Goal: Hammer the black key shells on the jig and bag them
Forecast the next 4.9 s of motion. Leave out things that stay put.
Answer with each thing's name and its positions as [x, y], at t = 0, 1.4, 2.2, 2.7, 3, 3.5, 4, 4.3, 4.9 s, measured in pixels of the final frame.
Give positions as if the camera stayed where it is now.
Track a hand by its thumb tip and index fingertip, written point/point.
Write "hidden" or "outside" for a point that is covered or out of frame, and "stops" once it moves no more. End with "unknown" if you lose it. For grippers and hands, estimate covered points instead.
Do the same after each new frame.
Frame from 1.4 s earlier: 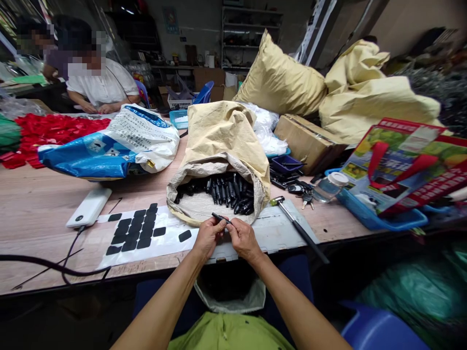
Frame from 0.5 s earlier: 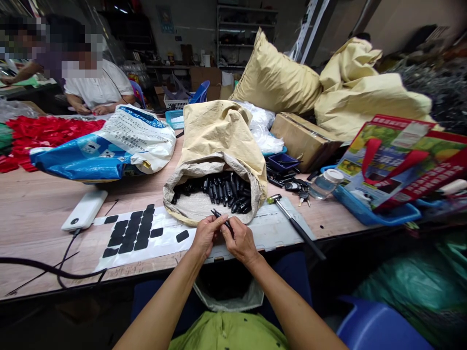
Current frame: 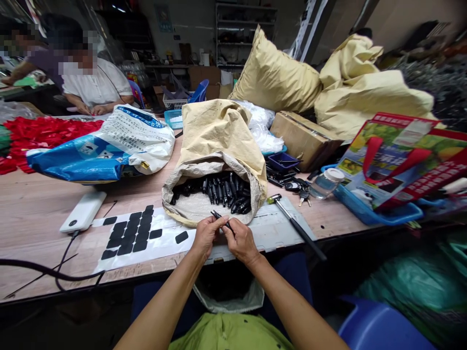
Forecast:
small hammer with yellow-green tip and black grip: [293, 222] [293, 222] [293, 222] [293, 222] [293, 222] [292, 222] [262, 240] [237, 252] [240, 253]
black key shell: hidden hidden [215, 212] [222, 218] [222, 222] [218, 235] stops
left hand: [229, 216]/[219, 226] [209, 183]/[205, 183] [218, 213]/[219, 212] [223, 218]/[220, 217] [218, 227]/[217, 215] [222, 238]/[219, 232] stops
right hand: [225, 226]/[226, 232] [240, 215]/[234, 225] [235, 217]/[233, 225] [226, 222]/[225, 219] [226, 225]/[224, 221] [282, 214]/[286, 206] [262, 235]/[258, 229] [236, 249]/[226, 234] [240, 248]/[231, 234]

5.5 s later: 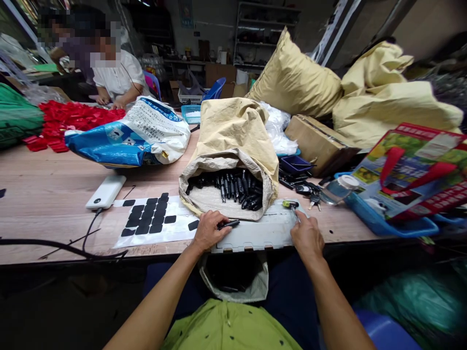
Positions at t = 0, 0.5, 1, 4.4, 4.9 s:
small hammer with yellow-green tip and black grip: [303, 227] [295, 216] stops
black key shell: [229, 224] [229, 224] [248, 263] hidden hidden
left hand: [230, 227]/[228, 223] [230, 226]/[229, 224] [244, 259]/[247, 259] unknown
right hand: [299, 222]/[296, 212] [288, 208]/[290, 200] stops

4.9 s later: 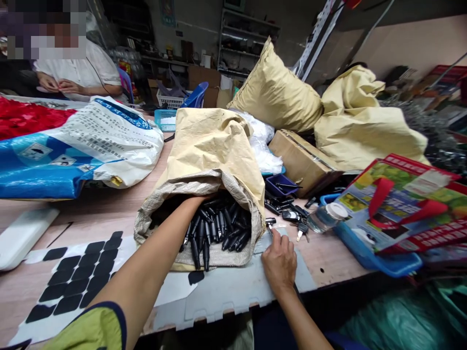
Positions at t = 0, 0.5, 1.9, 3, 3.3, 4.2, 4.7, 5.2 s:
small hammer with yellow-green tip and black grip: [281, 258] [281, 257] [246, 343] [282, 293] [286, 281] [284, 286] stops
right hand: [275, 244]/[273, 231] [273, 243]/[273, 232] [241, 337]/[236, 307] [278, 291]/[274, 268] [283, 280]/[278, 259] [257, 286]/[252, 268] [220, 289]/[215, 283] [219, 293]/[215, 285]

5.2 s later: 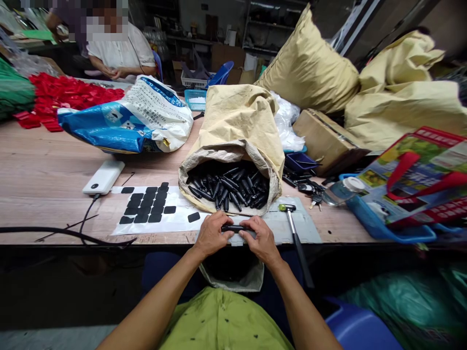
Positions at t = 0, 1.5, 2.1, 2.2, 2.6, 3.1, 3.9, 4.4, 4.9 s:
small hammer with yellow-green tip and black grip: [295, 233] [295, 233] [295, 233] [295, 233] [295, 233] [295, 233] [282, 242] [257, 252] [262, 252]
black key shell: hidden hidden hidden hidden [207, 205] [236, 225] stops
left hand: [231, 231]/[233, 225] [228, 276]/[231, 275] [191, 197]/[198, 192] [192, 198]/[197, 194] [204, 206]/[207, 201] [232, 227]/[231, 224] [237, 230]/[237, 224] stops
right hand: [242, 231]/[240, 225] [247, 228]/[245, 233] [247, 229]/[245, 233] [246, 230]/[245, 233] [246, 230]/[245, 233] [253, 225]/[250, 227] [280, 238]/[276, 228] [256, 249]/[248, 231] [262, 247]/[254, 231]

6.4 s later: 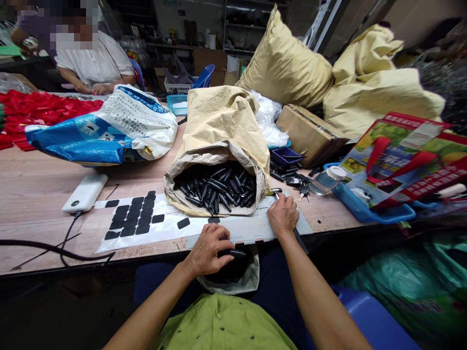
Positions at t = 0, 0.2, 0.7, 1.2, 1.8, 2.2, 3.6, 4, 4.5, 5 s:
small hammer with yellow-green tip and black grip: [289, 219] [288, 219] [289, 218] [287, 217] [288, 218] [294, 214] [282, 226] [292, 220] [286, 224] [286, 224]
black key shell: hidden hidden [195, 201] [195, 206] [225, 225] [225, 225] [224, 226] [223, 225] [217, 227] [212, 227]
left hand: [232, 258]/[234, 249] [235, 266]/[237, 253] [196, 197]/[195, 201] [200, 209]/[192, 200] [223, 230]/[222, 223] [222, 230]/[222, 223] [222, 231]/[222, 225] [224, 228]/[221, 224] [219, 230]/[218, 223] [218, 227]/[213, 225]
right hand: [278, 201]/[279, 196] [278, 201]/[280, 196] [279, 201]/[280, 196] [278, 201]/[280, 196] [278, 201]/[279, 195] [288, 202]/[290, 194] [274, 218]/[271, 206] [289, 213]/[287, 202] unknown

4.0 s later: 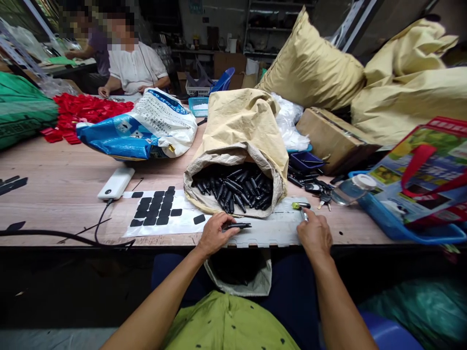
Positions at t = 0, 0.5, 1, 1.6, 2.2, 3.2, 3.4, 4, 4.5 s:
black key shell: [238, 226] [232, 227] [227, 226] [227, 226] [229, 222] [233, 223] [231, 225] [230, 225] [237, 243]
left hand: [239, 229]/[236, 225] [234, 230]/[233, 223] [233, 227]/[228, 225] [236, 232]/[233, 224] [234, 229]/[234, 221] [236, 228]/[239, 229] [236, 228]/[237, 231] [235, 229]/[235, 233] [242, 248]/[240, 243]

